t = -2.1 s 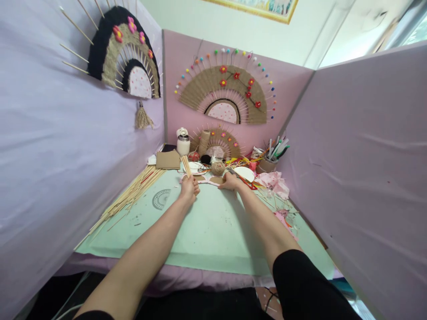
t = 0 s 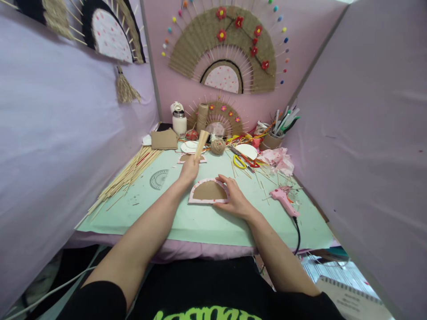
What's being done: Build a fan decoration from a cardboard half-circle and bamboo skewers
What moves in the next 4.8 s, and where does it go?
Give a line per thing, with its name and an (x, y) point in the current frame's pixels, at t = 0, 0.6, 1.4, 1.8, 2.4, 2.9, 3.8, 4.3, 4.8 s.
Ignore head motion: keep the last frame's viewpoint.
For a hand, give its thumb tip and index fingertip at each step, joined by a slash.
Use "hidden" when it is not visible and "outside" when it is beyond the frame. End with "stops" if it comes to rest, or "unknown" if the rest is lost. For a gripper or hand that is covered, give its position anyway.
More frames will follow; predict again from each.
bundle of short bamboo skewers: (199, 150) (199, 167) (196, 166) (196, 163) (196, 165) (197, 166) (198, 165) stops
left hand: (201, 159)/(199, 162) (195, 170)/(197, 169) (193, 167)/(193, 166) (192, 166)/(192, 164) (192, 166)/(192, 165) (199, 169)/(192, 165) (201, 170)/(195, 165) (199, 167)/(195, 162) (198, 166)/(196, 162)
right hand: (215, 203)/(217, 174) (215, 206)/(216, 177) (215, 206)/(214, 182) (215, 206)/(214, 182) (214, 207)/(214, 182) (213, 207)/(214, 181) (213, 208)/(213, 181) (238, 179)/(236, 171) unknown

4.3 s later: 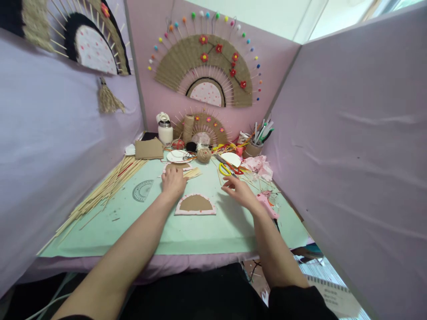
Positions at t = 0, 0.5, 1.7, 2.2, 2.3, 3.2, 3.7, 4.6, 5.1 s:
clear plastic ruler: hidden hidden hidden hidden hidden hidden hidden (209, 159) (196, 171)
yellow-handled scissors: (224, 169) (224, 169) (224, 169) (229, 165) (229, 166) (233, 171) stops
left hand: (186, 177)/(182, 171) (184, 176)/(183, 172) (188, 179)/(187, 176) (189, 179)/(187, 176) (189, 180)/(187, 177) (189, 180)/(188, 178) (189, 180)/(187, 178) (192, 172)/(192, 172) (196, 171)/(196, 172)

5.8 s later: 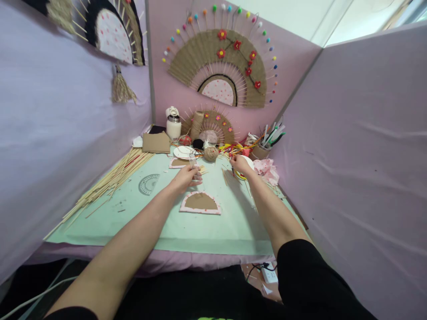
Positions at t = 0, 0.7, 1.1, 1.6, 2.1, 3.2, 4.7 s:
clear plastic ruler: (193, 168) (201, 196) (200, 201) (202, 201) (203, 201) (203, 198) (207, 198)
red pen: (234, 164) (219, 195) (218, 200) (227, 200) (226, 200) (225, 197) (229, 198)
left hand: (199, 169)/(200, 169) (189, 188)/(185, 181) (188, 204)/(188, 192) (185, 204)/(187, 195) (184, 202)/(187, 196) (184, 198)/(186, 193) (186, 200)/(191, 193)
right hand: (232, 161)/(231, 163) (214, 200)/(211, 193) (215, 205)/(209, 200) (222, 205)/(218, 198) (222, 204)/(218, 200) (222, 201)/(219, 198) (227, 203)/(225, 203)

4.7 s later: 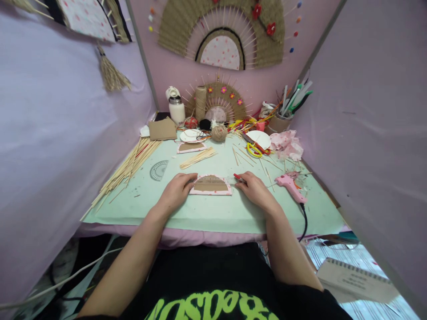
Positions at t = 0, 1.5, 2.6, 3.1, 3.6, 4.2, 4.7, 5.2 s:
red pen: (240, 178) (230, 182) (228, 185) (227, 187) (230, 181) (235, 182) stops
left hand: (193, 182)/(199, 176) (202, 193)/(206, 192) (199, 189)/(202, 191) (199, 189)/(203, 190) (204, 192)/(204, 192) (204, 192)/(205, 189) (223, 206)/(211, 183) (227, 207)/(215, 183)
right hand: (237, 183)/(236, 183) (228, 183)/(220, 181) (228, 185)/(220, 183) (226, 185)/(220, 185) (227, 184)/(220, 182) (232, 183)/(228, 173) (232, 184)/(225, 182) (232, 184)/(224, 183)

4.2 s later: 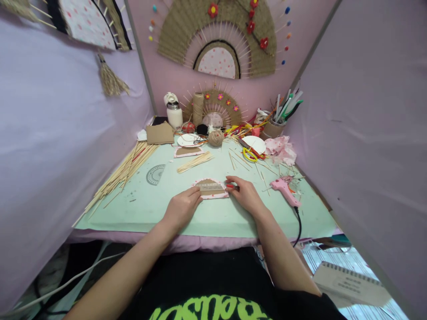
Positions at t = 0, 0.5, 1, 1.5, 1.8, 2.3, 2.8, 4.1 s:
left hand: (201, 196)/(202, 194) (219, 210)/(208, 188) (224, 211)/(212, 188) (223, 210)/(211, 187) (224, 211)/(210, 187) (223, 211)/(209, 188) (212, 202)/(205, 184) (189, 188)/(192, 186)
right hand: (228, 188)/(224, 178) (228, 188)/(222, 186) (229, 189)/(220, 187) (228, 188)/(220, 187) (228, 188)/(220, 187) (230, 187)/(223, 181) (233, 186)/(227, 185) (225, 190)/(220, 186)

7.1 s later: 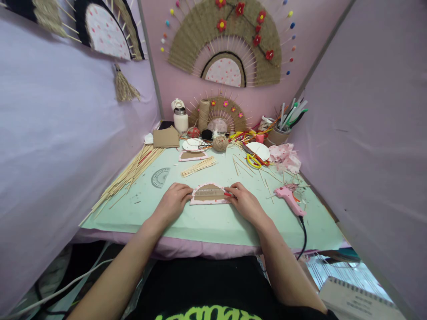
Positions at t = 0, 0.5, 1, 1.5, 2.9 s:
left hand: (192, 194)/(195, 192) (192, 195)/(194, 192) (196, 199)/(195, 193) (197, 200)/(195, 192) (198, 204)/(201, 192)

